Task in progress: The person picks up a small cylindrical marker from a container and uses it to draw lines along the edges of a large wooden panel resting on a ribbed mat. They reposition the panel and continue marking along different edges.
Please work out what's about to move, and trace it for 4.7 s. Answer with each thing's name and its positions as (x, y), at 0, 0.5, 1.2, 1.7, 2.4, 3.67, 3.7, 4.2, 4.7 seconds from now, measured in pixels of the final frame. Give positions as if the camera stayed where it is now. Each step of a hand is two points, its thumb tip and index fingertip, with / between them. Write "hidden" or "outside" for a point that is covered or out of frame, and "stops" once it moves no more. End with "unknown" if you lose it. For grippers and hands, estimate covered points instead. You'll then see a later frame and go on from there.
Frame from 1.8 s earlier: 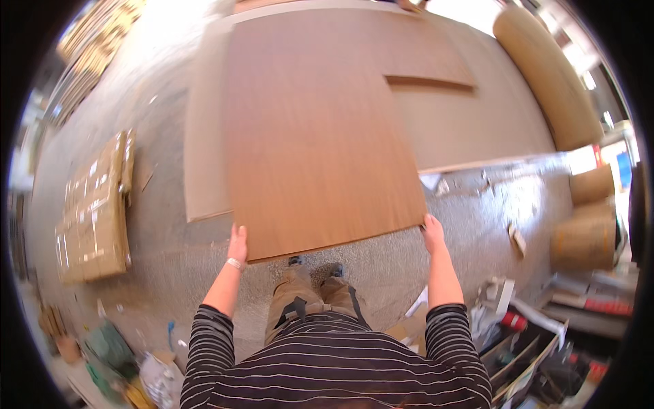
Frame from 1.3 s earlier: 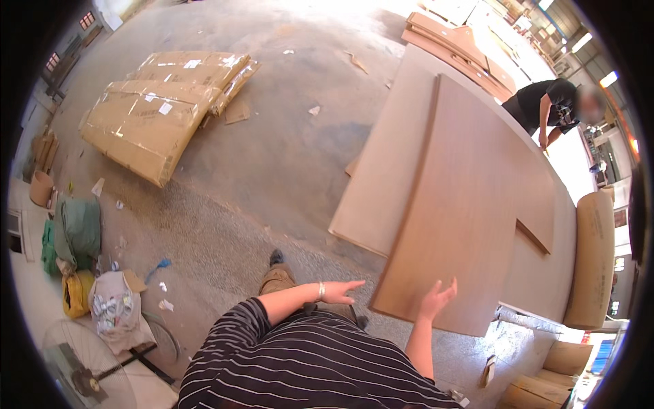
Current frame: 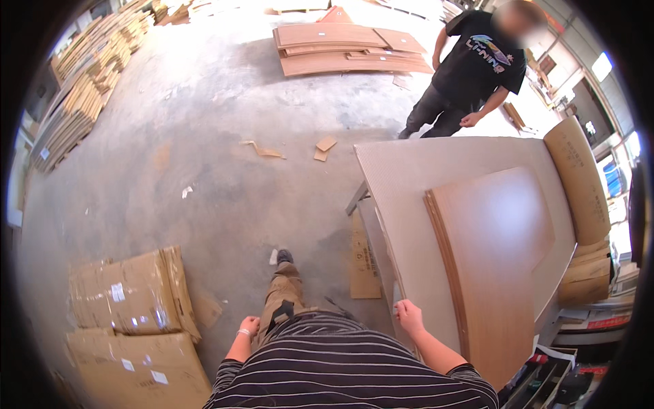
left hand: (259, 318)/(260, 321) (251, 169)/(251, 171) (300, 134)/(297, 137) (344, 119)/(341, 122) (381, 132)/(378, 134) (437, 123)/(434, 125) (442, 125)/(439, 127) (434, 111)/(430, 112) (444, 113)/(441, 113)
right hand: (399, 303)/(397, 306) (372, 205)/(377, 198) (376, 156)/(380, 159) (357, 154)/(358, 163) (419, 160)/(417, 164) (458, 148)/(455, 152) (461, 149)/(459, 153) (466, 142)/(463, 146) (463, 132)/(463, 136)

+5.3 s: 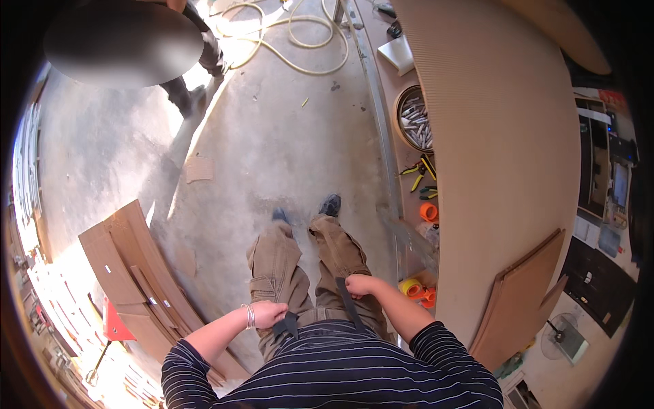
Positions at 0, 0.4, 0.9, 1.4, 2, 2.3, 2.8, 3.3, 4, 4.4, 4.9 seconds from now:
small white marker with brown tip: hidden hidden hidden (432, 118) (392, 138) (390, 142) (355, 143) (351, 142) (349, 142) (349, 126) (349, 138)
small white marker with brown tip: hidden hidden hidden hidden hidden hidden hidden hidden (445, 117) (389, 125) (351, 145)
left hand: (284, 316)/(283, 314) (295, 241)/(299, 235) (336, 159)/(344, 150) (342, 158)/(351, 151) (349, 147)/(359, 138) (347, 144)/(356, 135) (352, 143)/(358, 139) (354, 136)/(354, 138) (353, 136)/(355, 137) (353, 129)/(356, 129) (352, 143)/(356, 136)
right hand: (344, 291)/(347, 295) (400, 191)/(397, 191) (445, 121)/(445, 119) (431, 117)/(435, 125) (395, 139)/(400, 138) (390, 144)/(397, 141) (353, 147)/(357, 146) (430, 134)/(428, 132) (443, 118)/(445, 120) (392, 130)/(396, 129) (351, 146)/(358, 142)

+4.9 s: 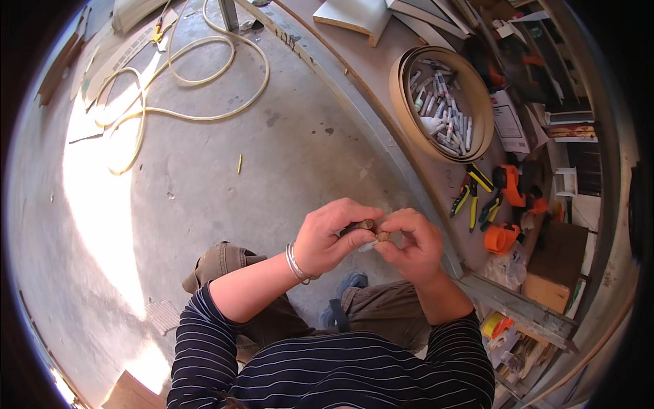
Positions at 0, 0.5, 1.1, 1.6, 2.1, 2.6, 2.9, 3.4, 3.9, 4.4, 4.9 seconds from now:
small white marker with brown tip: (362, 226) (362, 209) hidden hidden hidden outside outside (537, 398) (558, 367) (569, 338) (579, 307)
small white marker with brown tip: (375, 240) (380, 212) (509, 405) hidden hidden outside outside hidden hidden hidden hidden
left hand: (374, 237)/(377, 215) (369, 215)/(373, 203) outside unknown
right hand: (374, 243)/(388, 227) (374, 214)/(376, 212) outside unknown

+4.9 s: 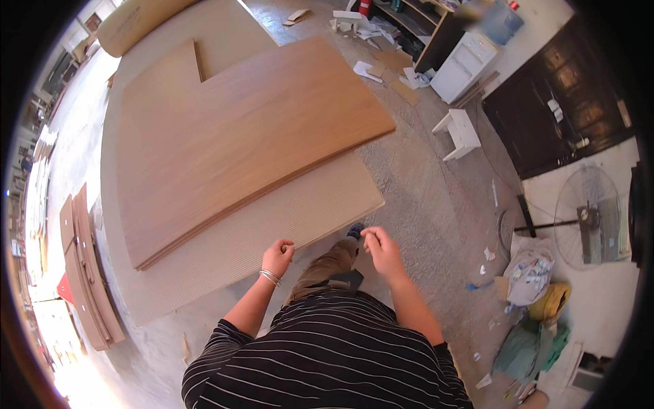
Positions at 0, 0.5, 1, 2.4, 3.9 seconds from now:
small white marker with brown tip: (284, 248) (314, 169) (341, 104) (292, 62) (285, 62)
left hand: (293, 247)/(291, 244) (341, 111)/(335, 107) (346, 100)/(335, 97) (289, 62)/(285, 61) (283, 60)/(280, 59)
right hand: (369, 236)/(364, 235) (461, 200)/(457, 202) (434, 118)/(432, 120) (320, 46)/(316, 49) (326, 40)/(322, 42)

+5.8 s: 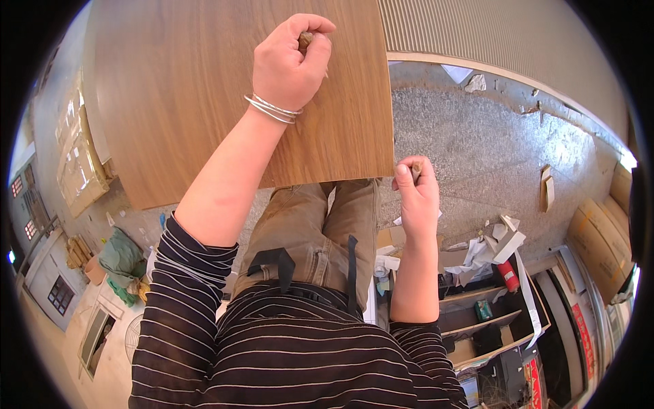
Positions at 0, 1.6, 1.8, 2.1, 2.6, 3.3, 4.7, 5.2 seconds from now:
small white marker with brown tip: (415, 173) (405, 154) (407, 149) (405, 148) (409, 162) (414, 131) (406, 172) (414, 181)
right hand: (400, 165)/(401, 166) (397, 151)/(400, 143) (399, 146)/(401, 140) (399, 147)/(401, 140) (405, 159)/(404, 156) (394, 129)/(397, 135) (397, 171)/(399, 163) (409, 181)/(407, 173)

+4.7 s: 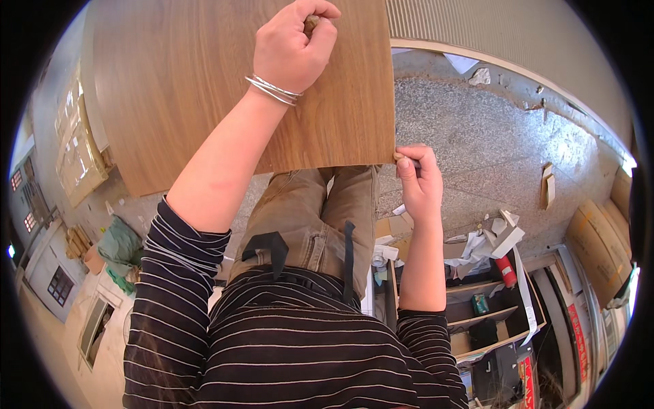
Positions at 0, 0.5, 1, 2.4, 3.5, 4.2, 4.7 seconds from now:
right hand: (397, 159)/(400, 152) (409, 169)/(407, 162) (392, 162)/(398, 162) (400, 164)/(402, 158) (394, 158)/(400, 161) (395, 160)/(401, 161) (396, 155)/(402, 159)

